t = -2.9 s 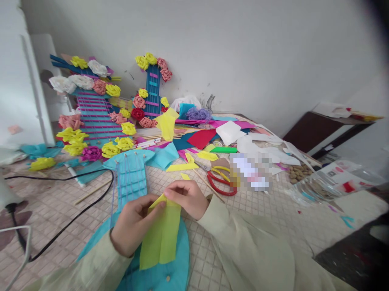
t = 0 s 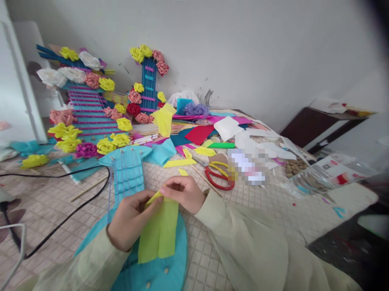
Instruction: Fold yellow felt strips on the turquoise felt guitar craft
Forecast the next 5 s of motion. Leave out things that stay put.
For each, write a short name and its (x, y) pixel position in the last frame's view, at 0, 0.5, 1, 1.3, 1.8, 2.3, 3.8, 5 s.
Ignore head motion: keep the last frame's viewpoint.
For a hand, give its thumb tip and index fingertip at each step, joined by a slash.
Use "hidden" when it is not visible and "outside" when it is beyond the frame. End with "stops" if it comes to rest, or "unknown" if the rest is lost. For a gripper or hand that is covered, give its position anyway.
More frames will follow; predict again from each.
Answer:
yellow felt sheet: (159, 227) (159, 226) (160, 228) (160, 228) (160, 228) (163, 220) (161, 220) (159, 215)
left hand: (166, 201)/(166, 200) (166, 202)/(165, 201) (162, 197)/(161, 198) (161, 197)/(160, 198) (161, 196)/(158, 202) (162, 196)/(161, 196) (159, 195)/(162, 194) (158, 193)/(159, 193)
right hand: (160, 191)/(162, 193) (160, 191)/(161, 193) (161, 191)/(161, 194) (159, 195)/(160, 194) (161, 190)/(161, 192) (164, 185)/(163, 188) (161, 190)/(167, 195) (160, 194)/(168, 199)

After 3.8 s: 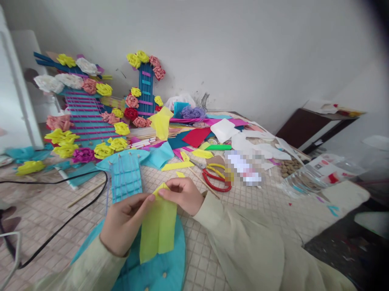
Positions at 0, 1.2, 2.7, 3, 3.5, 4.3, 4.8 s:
yellow felt sheet: (159, 224) (157, 219) (160, 223) (164, 207) (163, 212) (154, 213) (155, 218)
left hand: (156, 199)/(159, 198) (155, 197)/(156, 196) (165, 207)/(162, 210) (164, 209)/(161, 216) (157, 204)/(159, 202) (147, 196)/(154, 191) (154, 201)/(156, 205)
right hand: (159, 194)/(164, 199) (158, 198)/(166, 203) (163, 185)/(163, 187) (168, 181)/(165, 176) (161, 204)/(161, 198) (164, 186)/(167, 188) (165, 191)/(165, 188)

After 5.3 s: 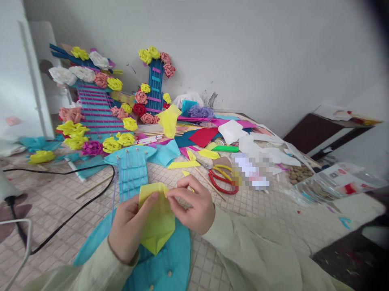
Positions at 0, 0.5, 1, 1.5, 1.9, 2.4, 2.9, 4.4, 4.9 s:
yellow felt sheet: (157, 217) (157, 217) (156, 218) (161, 219) (161, 224) (163, 225) (161, 223) (158, 215) (161, 223)
left hand: (161, 195)/(160, 201) (163, 197)/(162, 201) (165, 202)/(161, 204) (173, 202)/(167, 201) (174, 204)/(168, 214) (174, 204)/(168, 217) (174, 204)/(167, 216) (168, 198)/(164, 207) (160, 194)/(156, 191)
right hand: (174, 197)/(167, 198) (170, 201)/(164, 203) (173, 195)/(167, 192) (168, 195)/(167, 196) (167, 194)/(164, 194) stops

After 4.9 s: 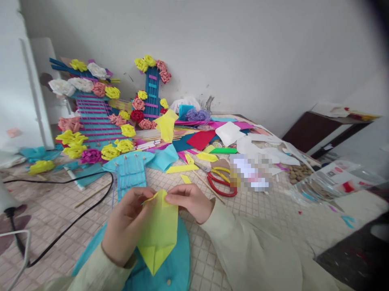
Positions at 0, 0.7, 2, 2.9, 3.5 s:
yellow felt sheet: (159, 230) (166, 222) (169, 236) stops
left hand: (157, 200)/(153, 197) (163, 201)/(156, 192) (168, 211)/(163, 199) (169, 212)/(164, 198) (164, 203)/(160, 193)

